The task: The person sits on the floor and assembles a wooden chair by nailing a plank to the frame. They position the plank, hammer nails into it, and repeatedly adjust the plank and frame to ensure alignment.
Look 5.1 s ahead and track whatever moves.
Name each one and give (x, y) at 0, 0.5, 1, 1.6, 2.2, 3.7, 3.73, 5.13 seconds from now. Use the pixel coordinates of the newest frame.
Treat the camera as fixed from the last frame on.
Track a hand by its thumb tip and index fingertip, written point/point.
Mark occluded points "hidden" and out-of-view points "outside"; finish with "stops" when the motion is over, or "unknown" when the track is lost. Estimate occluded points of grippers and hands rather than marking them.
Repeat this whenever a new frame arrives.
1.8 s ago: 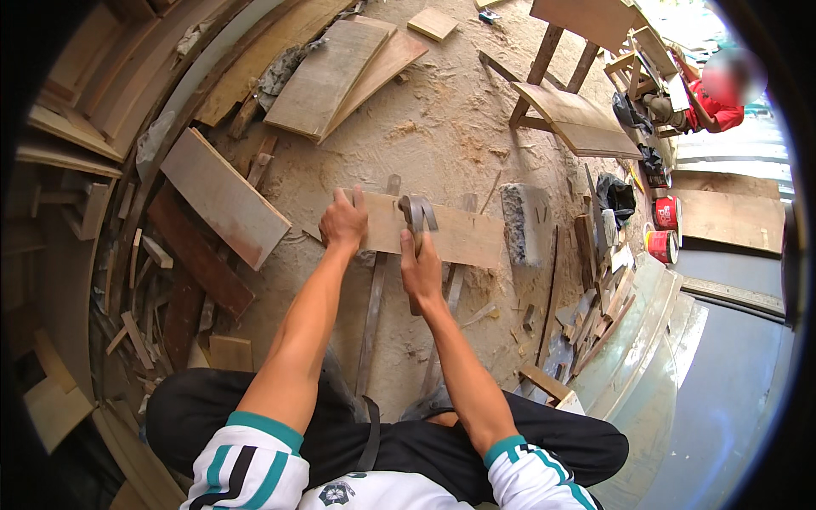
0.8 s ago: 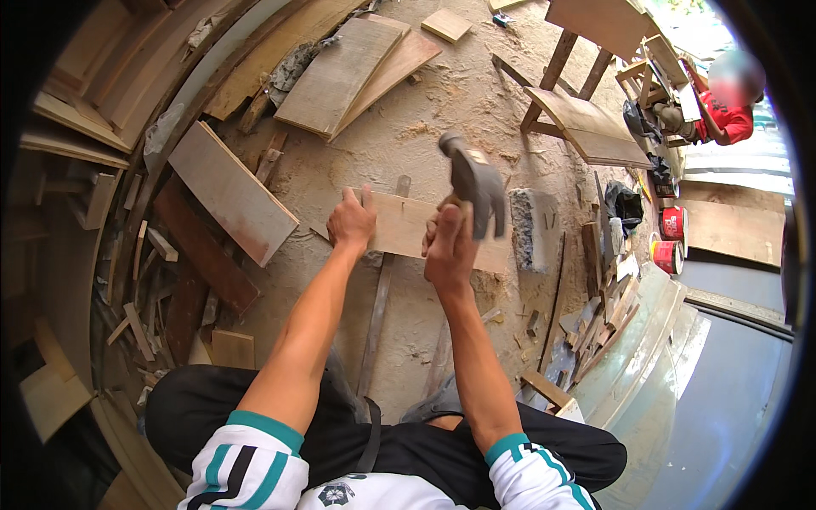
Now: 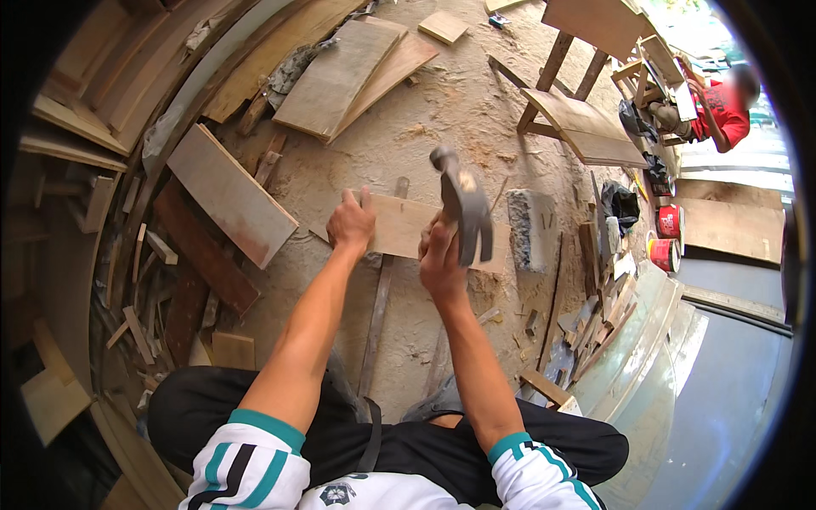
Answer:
claw hammer with wooden handle: (459, 214) (419, 217) (422, 208) (422, 223) (491, 245) (492, 242) (481, 241) (490, 241)
wooden chair frame of a plank nailed to two legs: (417, 228) (432, 231) (423, 231) (424, 232) (436, 232) (436, 233) (438, 234) (427, 235)
left hand: (367, 189)/(351, 200) (366, 189)/(350, 200) (362, 188)/(346, 200) (362, 186)/(347, 198) (424, 219)/(420, 184) (424, 260)/(440, 201) (425, 260)/(441, 200) (397, 239)/(390, 206)
right hand: (425, 226)/(430, 215) (411, 225)/(415, 229) (409, 213)/(411, 218) (405, 222)/(411, 230) (490, 242)/(476, 256) (487, 237)/(477, 248) (486, 237)/(477, 250) (491, 238)/(481, 258)

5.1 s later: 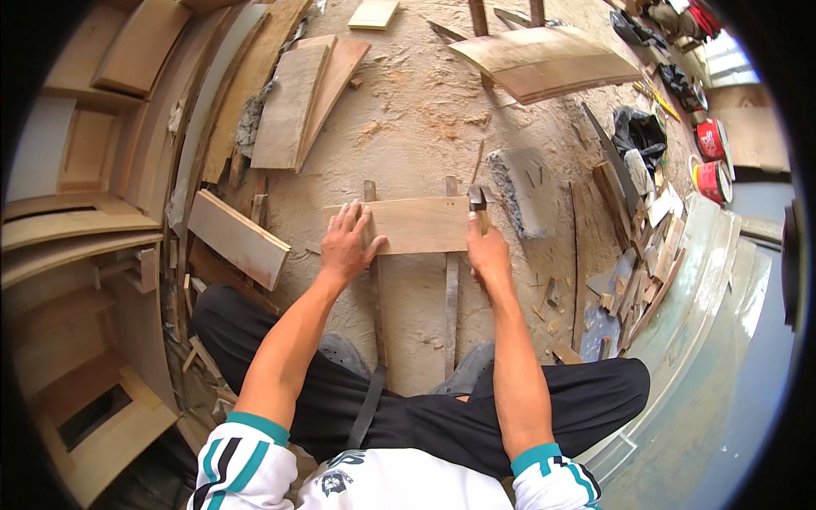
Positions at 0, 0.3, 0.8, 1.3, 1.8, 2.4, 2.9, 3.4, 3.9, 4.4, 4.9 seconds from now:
claw hammer with wooden handle: (479, 217) (423, 228) (359, 216) (356, 211) (375, 219) (385, 219) (520, 280) (502, 280) (496, 282) (462, 240) (479, 239)
left hand: (382, 237)/(367, 209) (350, 205)/(333, 199) (352, 202)/(345, 214) (351, 202)/(343, 214) (350, 202)/(343, 216) (349, 199)/(338, 205) (380, 208)/(374, 199) (457, 233)/(460, 195) (454, 240)/(453, 200) (431, 201)/(426, 192) (434, 204)/(430, 201)
right hand: (473, 215)/(478, 235) (425, 232)/(440, 243) (389, 222)/(399, 224) (383, 224)/(393, 220) (394, 231)/(399, 228) (409, 227)/(418, 224) (510, 280)/(515, 294) (490, 278)/(497, 293) (487, 287)/(501, 299) (457, 239)/(456, 254) (457, 236)/(458, 245)

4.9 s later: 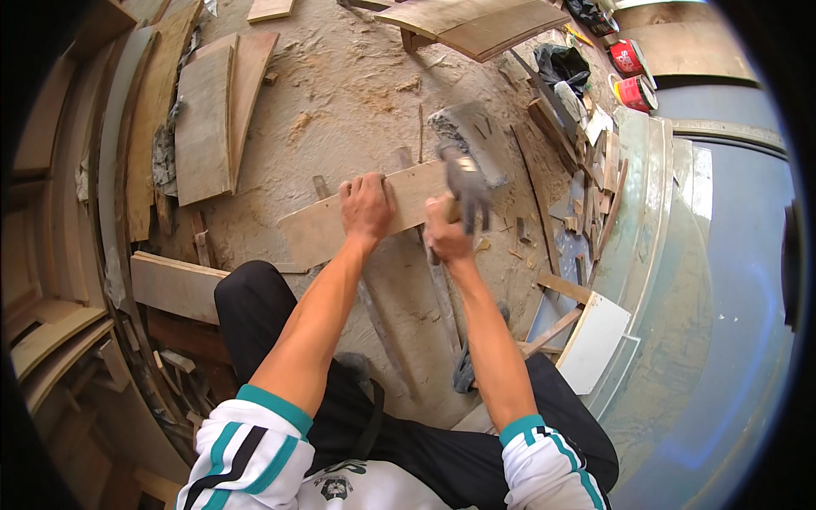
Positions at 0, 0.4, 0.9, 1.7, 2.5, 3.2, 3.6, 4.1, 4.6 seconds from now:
claw hammer with wooden handle: (459, 201) (459, 219) (489, 235) (483, 247) stops
wooden chair frame of a plank nailed to two legs: (370, 212) (368, 213) (372, 213) (362, 198) (335, 154) (324, 147) stops
left hand: (384, 182)/(378, 180) (400, 189)/(392, 169) (410, 195)/(405, 170) (357, 254)/(308, 256) (329, 215)/(306, 207) (344, 258)/(315, 248) (346, 251)/(317, 243) stops
right hand: (421, 206)/(424, 214) (440, 225)/(445, 237) (480, 244)/(493, 246) (405, 252)/(426, 220) (394, 207)/(406, 167) (396, 249)/(406, 202) (410, 262)/(419, 215) (416, 258)/(424, 215) (419, 255)/(426, 214)

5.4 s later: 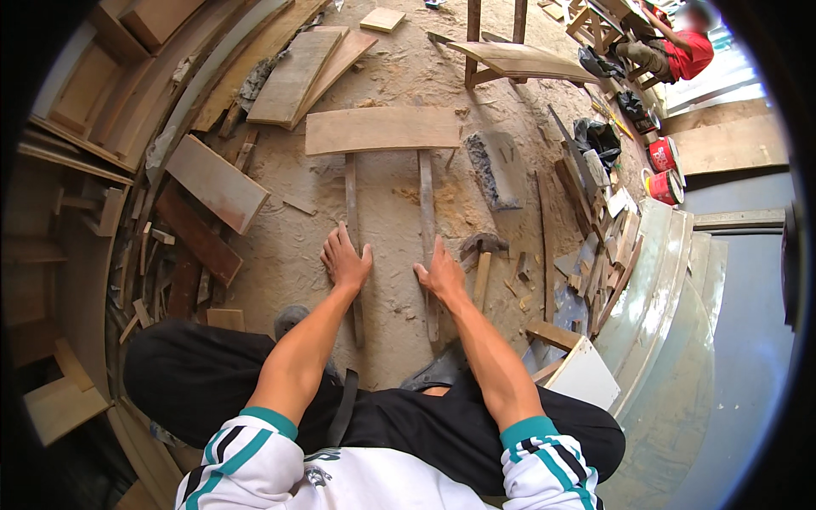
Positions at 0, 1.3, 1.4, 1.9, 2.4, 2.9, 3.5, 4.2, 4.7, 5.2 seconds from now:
wooden chair frame of a plank nailed to two legs: (384, 129) (382, 130) (384, 129) (385, 129) (386, 129) (384, 128) (384, 126) (350, 13) (592, 80) (592, 96)
left hand: (367, 247)/(342, 223) (366, 256)/(338, 227) (366, 264)/(340, 232) (363, 267)/(343, 233) (363, 268)/(344, 234) (365, 269)/(343, 238) (368, 249)/(351, 236) (431, 156)/(437, 173) (589, 180)/(565, 166) (624, 195)/(609, 181)
right hand: (418, 268)/(443, 235) (417, 280)/(443, 242) (418, 285)/(442, 250) (428, 284)/(445, 254) (426, 285)/(446, 254) (419, 285)/(444, 255) (424, 252)/(442, 240) (521, 148)/(533, 142) (630, 224)/(629, 217) (649, 215)/(656, 218)

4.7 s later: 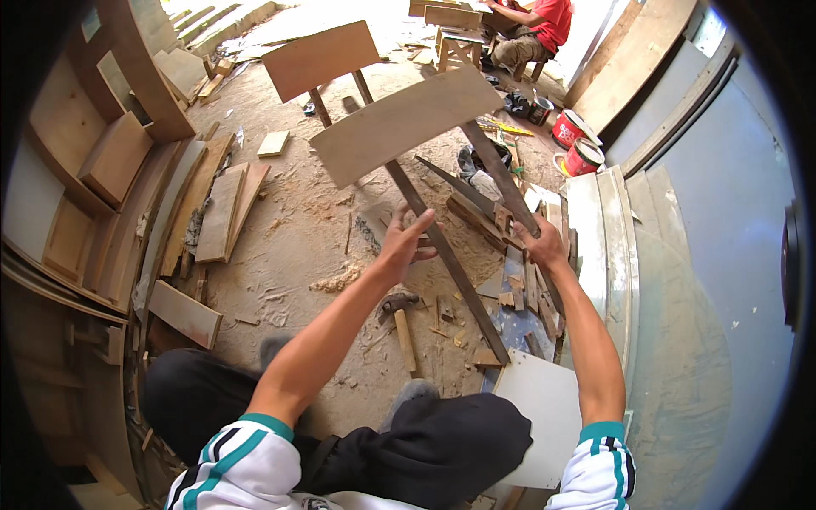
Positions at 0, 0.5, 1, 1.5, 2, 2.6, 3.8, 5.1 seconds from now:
wooden chair frame of a plank nailed to two legs: (408, 124) (435, 131) (454, 186) (429, 172) (424, 175) (425, 176) (421, 167) (421, 169)
left hand: (431, 213)/(420, 210) (486, 203)/(476, 198) (490, 241)/(479, 243) (467, 238)/(456, 236) (463, 240)/(450, 236) (462, 241)/(448, 236) (462, 235)/(439, 236) (464, 233)/(454, 240)
right hand: (515, 224)/(520, 217) (542, 202)/(557, 200) (533, 220)/(554, 228) (506, 210)/(522, 217) (498, 214)/(514, 222) (498, 214)/(514, 222) (497, 209)/(515, 215) (501, 202)/(521, 209)

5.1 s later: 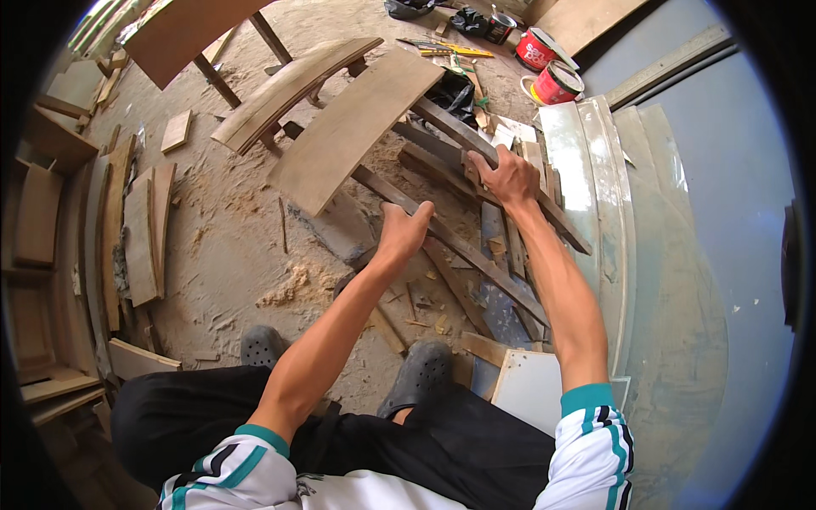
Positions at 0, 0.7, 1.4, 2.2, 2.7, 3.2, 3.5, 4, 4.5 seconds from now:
wooden chair frame of a plank nailed to two legs: (353, 126) (361, 128) (355, 125) (345, 120) (346, 112) (357, 108) (347, 101) (345, 102) (341, 105)
left hand: (426, 206)/(412, 212) (437, 210)/(404, 210) (432, 207)/(391, 202) (426, 198)/(387, 196) (431, 183)/(404, 186) (431, 175)/(430, 182) (428, 167)/(430, 171) (393, 154)/(418, 168) (292, 121)/(290, 97)
right hand: (468, 154)/(495, 159) (477, 161)/(501, 164) (472, 157)/(496, 159) (470, 149)/(495, 151) (474, 135)/(499, 138) (477, 131)/(499, 133) (474, 121)/(498, 123) (397, 151)/(423, 169) (381, 176)/(418, 176)

